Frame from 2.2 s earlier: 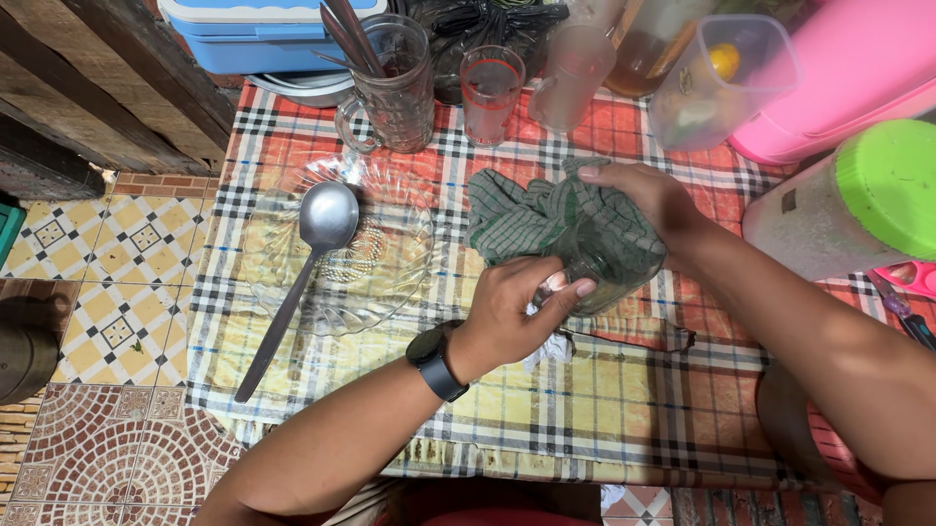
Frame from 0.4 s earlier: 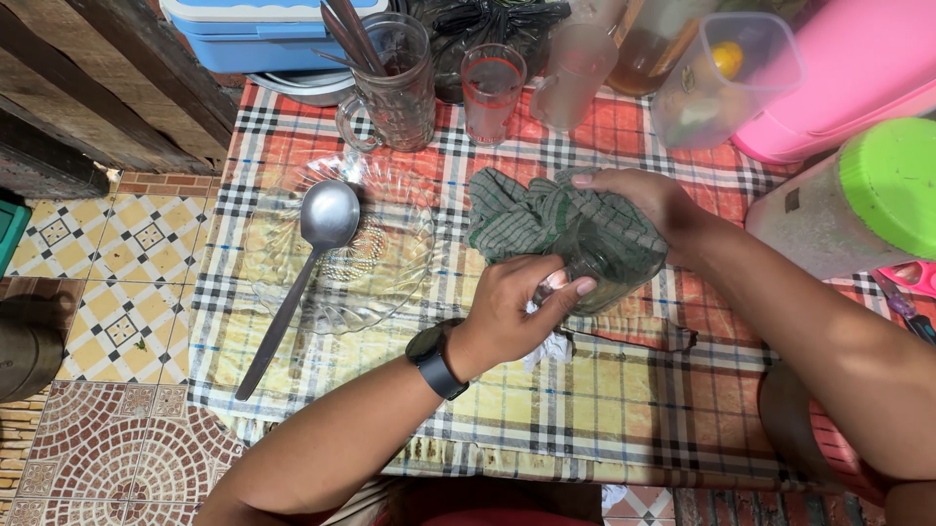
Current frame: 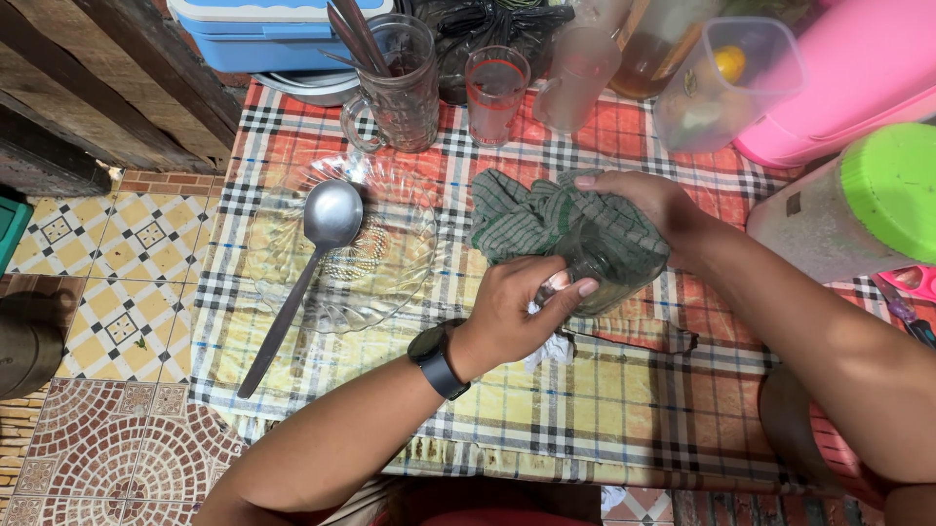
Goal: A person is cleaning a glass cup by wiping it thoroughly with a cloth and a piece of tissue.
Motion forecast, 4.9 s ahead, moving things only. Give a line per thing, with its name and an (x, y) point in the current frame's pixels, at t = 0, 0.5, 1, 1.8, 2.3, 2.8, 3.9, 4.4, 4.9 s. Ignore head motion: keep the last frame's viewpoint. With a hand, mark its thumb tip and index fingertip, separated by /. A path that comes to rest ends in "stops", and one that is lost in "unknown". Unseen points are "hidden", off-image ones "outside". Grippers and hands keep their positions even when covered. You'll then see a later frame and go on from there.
clear glass mug: (611, 263) (611, 263) (611, 263) (610, 262) (610, 263) (609, 262) (633, 285) stops
left hand: (590, 280)/(553, 303) (590, 280)/(551, 303) (589, 281)/(550, 303) (590, 278)/(551, 304) (589, 280)/(550, 303) (589, 281)/(548, 305) (606, 320)/(571, 321) (606, 317)/(562, 320) (604, 316)/(558, 321)
right hand: (572, 184)/(565, 200) (580, 183)/(568, 200) (580, 181)/(565, 198) (578, 182)/(562, 200) (578, 179)/(565, 197) (582, 174)/(564, 198) (575, 220)/(563, 230) (561, 223)/(559, 231) (568, 225)/(561, 228)

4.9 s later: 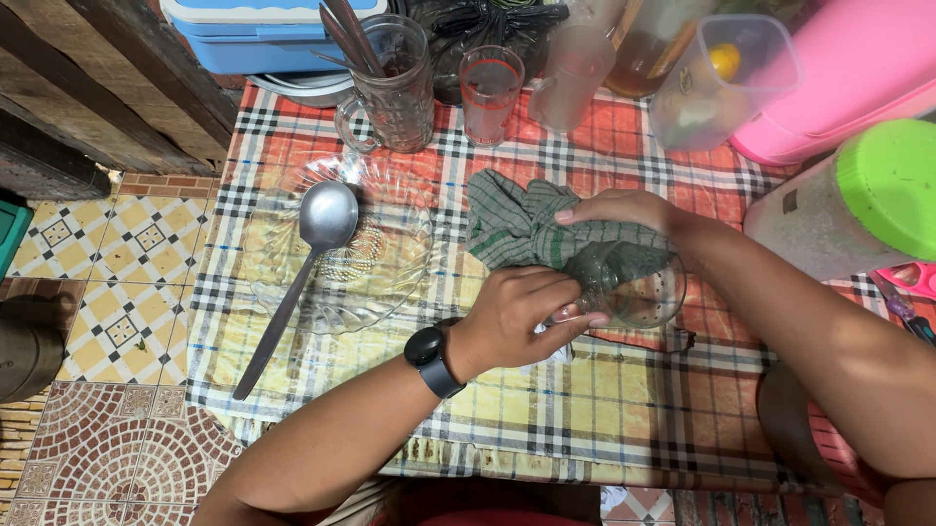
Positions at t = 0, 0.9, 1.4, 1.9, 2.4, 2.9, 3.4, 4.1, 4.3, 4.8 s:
right hand: (566, 225)/(559, 229) (569, 231)/(555, 225) (565, 229)/(548, 237) (579, 221)/(558, 225) (582, 225)/(559, 223) (584, 227)/(559, 221) (584, 228)/(558, 218) (590, 235)/(562, 218) (589, 234)/(561, 217) (600, 239)/(562, 216)

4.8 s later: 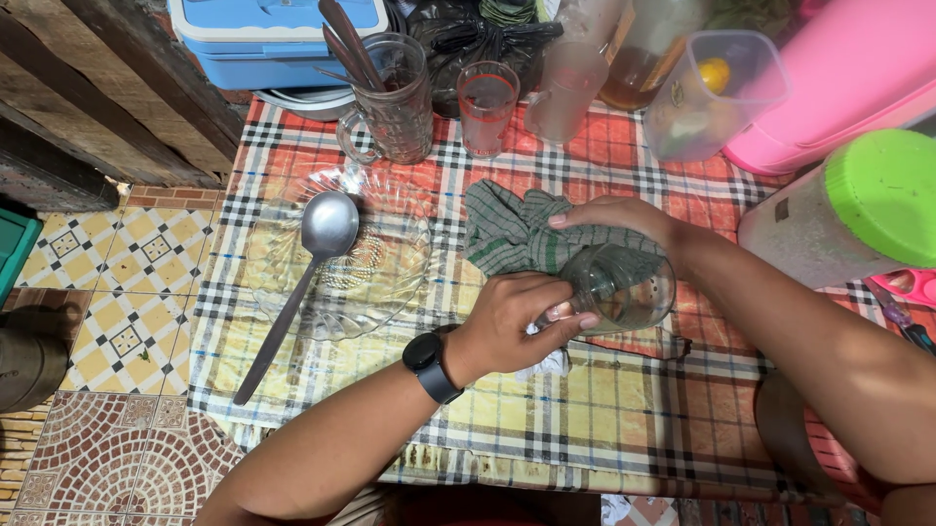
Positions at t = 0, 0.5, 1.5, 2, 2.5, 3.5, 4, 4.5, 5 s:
right hand: (596, 246)/(559, 224) (647, 289)/(556, 216) (549, 233)/(541, 231) (634, 280)/(556, 217) (634, 288)/(556, 218) (632, 274)/(561, 211) (560, 224)/(551, 233) stops

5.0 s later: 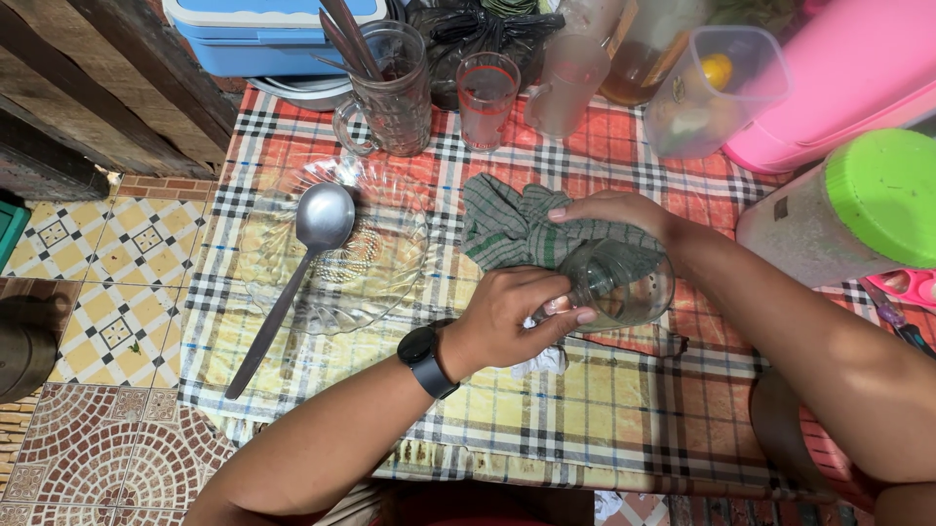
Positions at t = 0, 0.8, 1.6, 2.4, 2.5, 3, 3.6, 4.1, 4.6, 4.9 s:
clear glass mug: (617, 283) (619, 286) (619, 285) (610, 280) (599, 270) (565, 243) (583, 251) (572, 245) (533, 249) (553, 252)
green checked cloth: (531, 226) (531, 228) (530, 227) (546, 227) (549, 222) (558, 200) (556, 214) (557, 205) (572, 209) (575, 205)
crumpled white tissue: (543, 361) (544, 360) (544, 361) (545, 345) (545, 341) (525, 324) (553, 326) (535, 331) (507, 328) (526, 338)
left hand: (590, 310)/(548, 319) (590, 310)/(548, 319) (590, 308)/(549, 318) (572, 295)/(549, 297) (561, 284)/(536, 286) (519, 240)/(506, 271) (566, 293)/(531, 308) (518, 250)/(508, 272) (482, 223)/(489, 260) (520, 248)/(504, 288)
right hand: (561, 220)/(549, 228) (560, 210)/(558, 228) (662, 270)/(565, 208) (632, 269)/(567, 196) (627, 236)/(565, 185) (614, 173)/(557, 159) (605, 149)/(563, 170) (618, 164)/(554, 175) (516, 269)/(540, 197) (552, 247)/(566, 196)

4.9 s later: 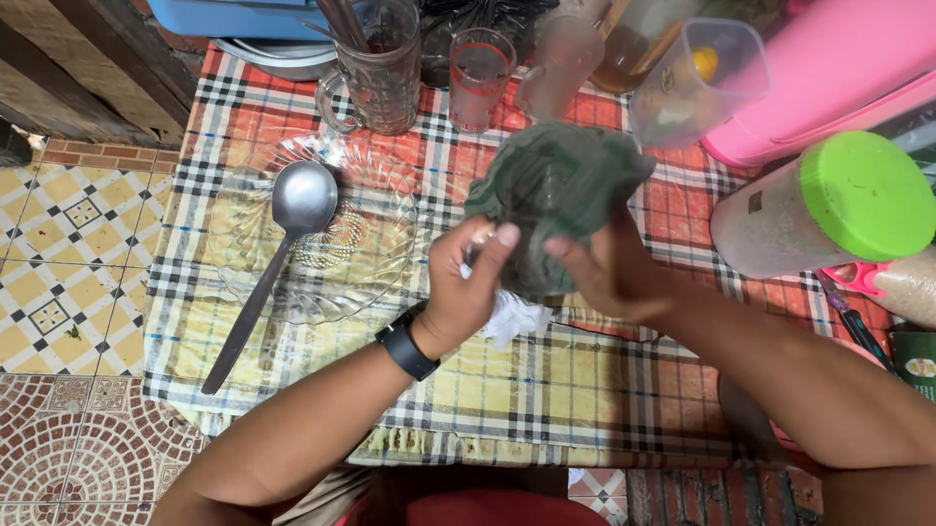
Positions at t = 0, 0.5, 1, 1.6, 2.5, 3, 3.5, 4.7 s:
clear glass mug: (544, 234) (577, 253) (558, 244) (537, 223) (528, 223) (575, 267) (611, 336) (517, 234)
green checked cloth: (567, 187) (536, 207) (536, 198) (565, 187) (557, 181) (529, 213) (508, 229) (545, 179)
crumpled white tissue: (516, 319) (534, 333) (510, 326) (515, 313) (511, 311) (518, 340) (525, 370) (516, 317)
left hand: (512, 229)/(494, 269) (563, 296)/(525, 307) (520, 250)/(495, 270) (505, 229)/(495, 261) (485, 217)/(486, 259) (550, 328)/(525, 319) (569, 353)/(535, 327) (486, 204)/(493, 257)
right hand: (544, 228)/(557, 178) (592, 151)/(549, 191) (587, 141)/(533, 176) (533, 226)/(541, 163) (518, 238)/(536, 158) (575, 187)/(538, 223) (530, 220)/(531, 255) (507, 267)/(519, 186)

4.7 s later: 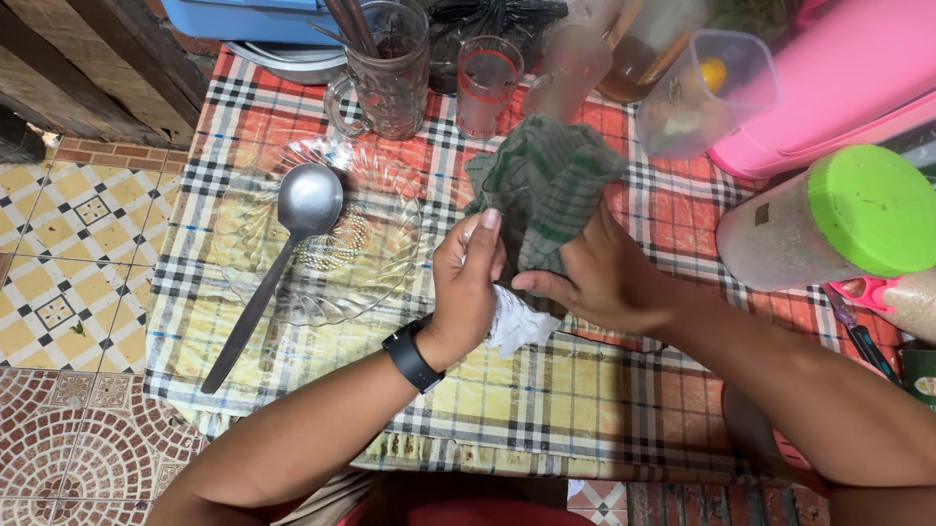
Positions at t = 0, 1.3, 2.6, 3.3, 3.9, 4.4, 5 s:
clear glass mug: (524, 241) (552, 240) (565, 256) stops
green checked cloth: (553, 187) (543, 194) stops
crumpled white tissue: (521, 324) (523, 325) (528, 341) stops
left hand: (493, 211)/(498, 263) (524, 228)/(511, 275) (554, 255)/(518, 291) stops
right hand: (512, 274)/(527, 193) (556, 195)/(546, 169) (558, 217)/(555, 193) (556, 208)/(553, 191) (556, 204)/(547, 189) stops

